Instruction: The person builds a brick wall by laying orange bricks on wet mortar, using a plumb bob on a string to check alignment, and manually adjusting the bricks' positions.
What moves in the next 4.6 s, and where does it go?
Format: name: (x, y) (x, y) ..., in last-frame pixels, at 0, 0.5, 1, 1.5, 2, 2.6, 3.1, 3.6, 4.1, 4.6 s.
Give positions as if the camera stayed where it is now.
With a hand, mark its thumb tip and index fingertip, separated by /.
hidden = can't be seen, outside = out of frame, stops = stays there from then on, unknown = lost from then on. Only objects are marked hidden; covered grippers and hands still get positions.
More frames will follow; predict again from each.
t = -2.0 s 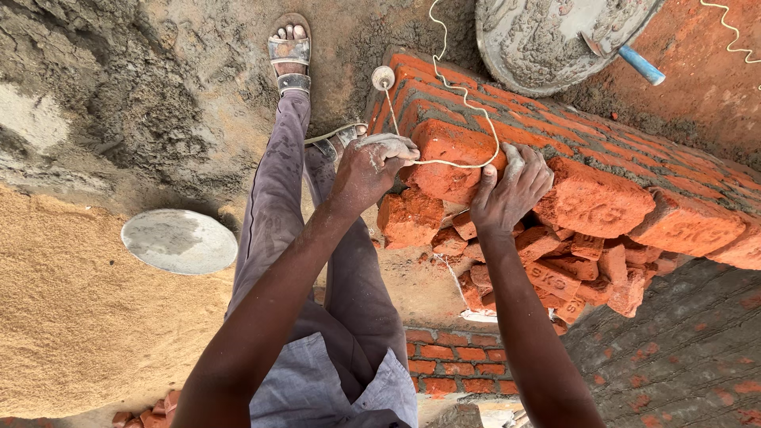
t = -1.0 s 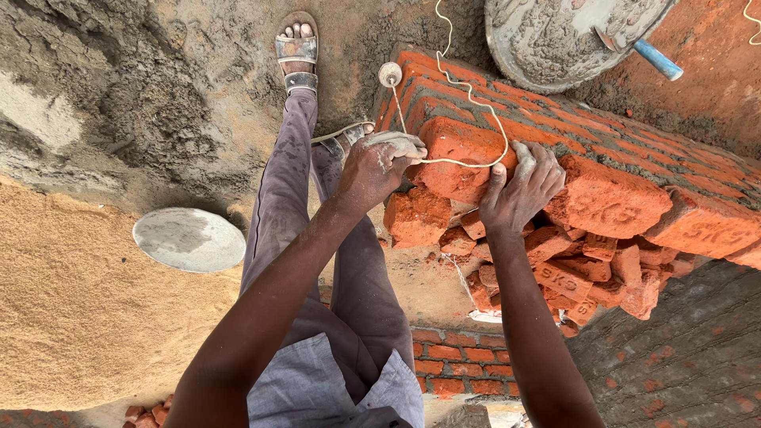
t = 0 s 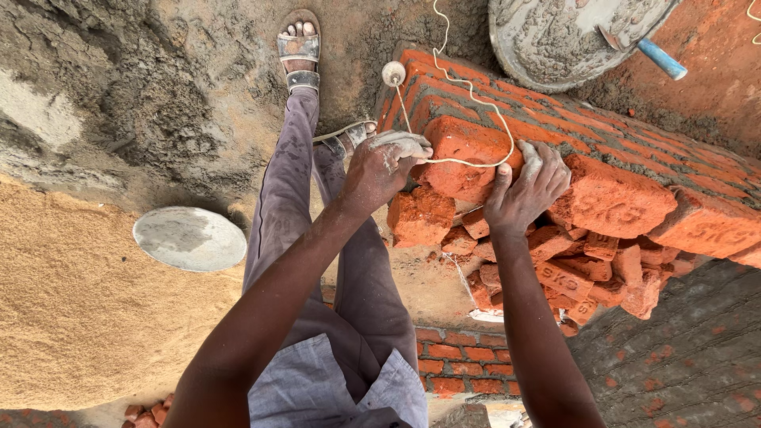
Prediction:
plumb bob on a string: (394, 74) (393, 72) (391, 65) (391, 68) (378, 22) (364, 3) stops
left hand: (418, 157)/(424, 147) (417, 159)/(420, 148) (413, 162)/(420, 156) (406, 163)/(418, 153) (396, 61)/(390, 54) (452, 154)/(417, 120) (448, 166)/(422, 126) (392, 119)/(388, 113) (184, 19)/(162, 6) (213, 25)/(187, 18)

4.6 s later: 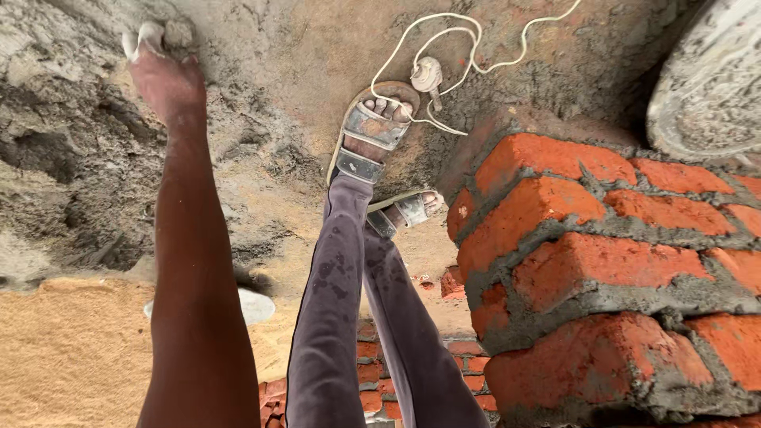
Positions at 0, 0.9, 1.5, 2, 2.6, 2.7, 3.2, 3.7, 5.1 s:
orange brick stamped SKS: hidden (644, 403) outside (676, 421) (678, 404) (678, 402) (686, 409) outside (628, 324)
lump of wet grey mortar: (176, 36) (235, 334) (594, 366) hidden hidden hidden hidden hidden hidden
left hand: (182, 54)/(144, 50) (204, 370)/(206, 322) outside/(532, 336) (555, 383)/(535, 280) outside/(538, 299) outside/(546, 299) outside/(506, 341) outside/(644, 222) (636, 384)/(610, 229)

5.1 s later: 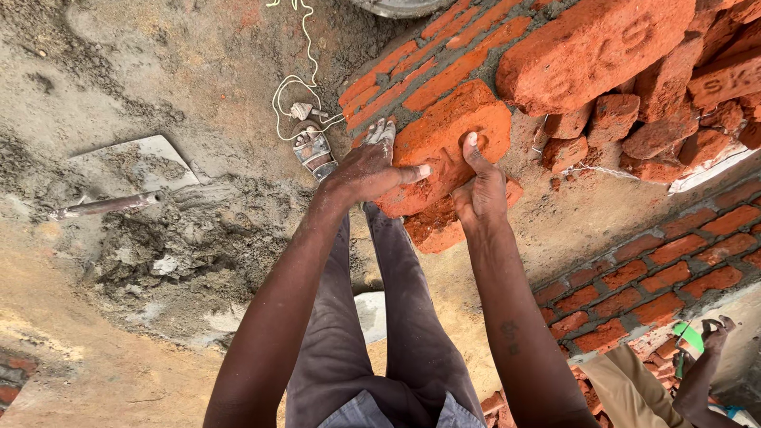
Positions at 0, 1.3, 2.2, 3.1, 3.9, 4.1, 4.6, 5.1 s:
orange brick stamped SKS: (440, 149) (436, 147) (424, 145) (425, 166) (404, 159) stops
plumb bob on a string: (301, 111) (301, 111) (301, 111) (301, 111) (301, 111) (298, 112) (194, 183) (245, 154)
left hand: (430, 174)/(386, 119) (400, 177)/(366, 160) (400, 155)/(400, 145) (345, 205)/(323, 186) (326, 244)/(322, 241) (331, 248)/(326, 245) (357, 167)/(349, 169) (347, 138)/(335, 121)
right hand: (471, 139)/(466, 133) (470, 133)/(469, 122) (426, 149)/(434, 163) (433, 153)/(436, 169) (337, 149)/(338, 133) (327, 153)/(334, 144) (316, 174)/(325, 205) (505, 200)/(506, 259)

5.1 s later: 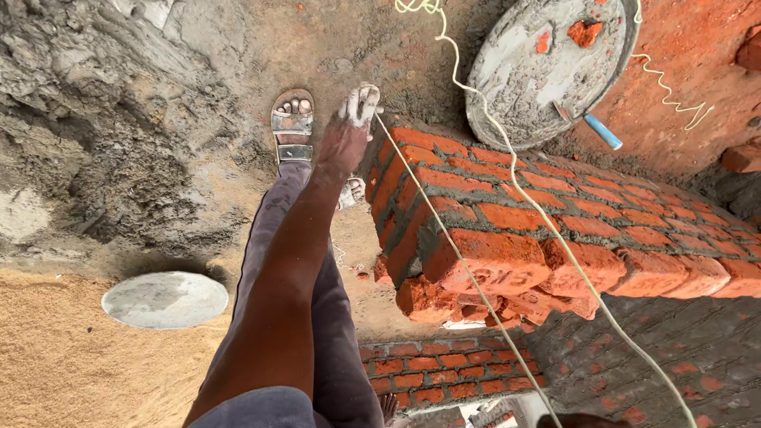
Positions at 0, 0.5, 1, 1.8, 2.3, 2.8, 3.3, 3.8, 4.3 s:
orange brick stamped SKS: (490, 262) (490, 262) (490, 262) (490, 262) (490, 262) (490, 262) (490, 262) (480, 232) (473, 231)
plumb bob on a string: (369, 97) (432, 128) (424, 172) (392, 191) (406, 202) (414, 187) (405, 172) (404, 180) (393, 176)
left hand: (366, 133)/(369, 109) (382, 116)/(393, 105) (413, 194)/(425, 179) (410, 221)/(424, 208) (414, 220)/(422, 212) (415, 219)/(416, 209) (415, 219)/(416, 211) (411, 222)/(414, 215) (405, 219)/(409, 209)
right hand: (609, 357)/(574, 390) outside outside outside outside outside (565, 374)/(542, 362) (455, 256)/(499, 209) (442, 250)/(485, 203)

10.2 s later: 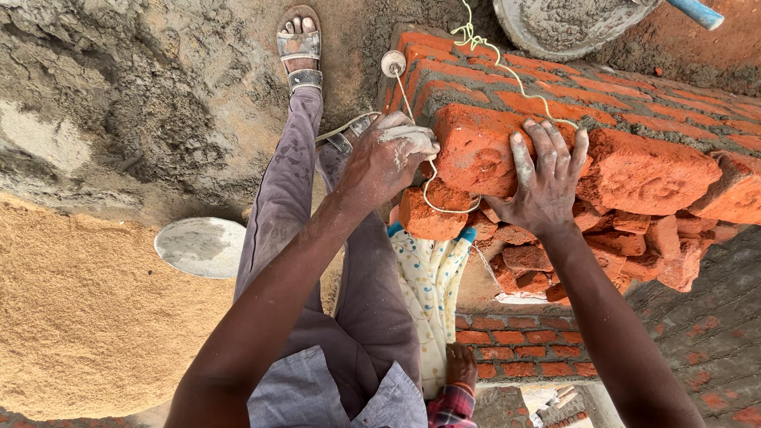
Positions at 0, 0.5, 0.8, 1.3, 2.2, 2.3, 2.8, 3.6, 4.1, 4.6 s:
orange brick stamped SKS: (502, 152) (502, 156) (490, 145) (490, 145) (490, 145) (490, 145) (490, 145) (491, 150) (485, 146) (486, 146)
plumb bob on a string: (394, 63) (396, 67) (407, 65) (436, 18) (504, 22) (512, 25) (515, 35) (480, 38) (492, 37) (488, 33)
left hand: (424, 155)/(432, 145) (422, 156)/(432, 146) (418, 152)/(431, 142) (417, 157)/(433, 147) (439, 121)/(448, 115) (437, 117)/(456, 114) (433, 111)/(442, 107) (416, 120)/(421, 107) (428, 127)/(436, 123) (425, 122)/(432, 118)
right hand: (475, 195)/(512, 137) (476, 197)/(513, 140) (430, 204)/(506, 145) (442, 217)/(420, 211) (462, 189)/(434, 185) (467, 189)/(439, 183) (470, 188)/(446, 183) (490, 152)/(520, 196) (485, 136)/(513, 191) (488, 136)/(517, 186)

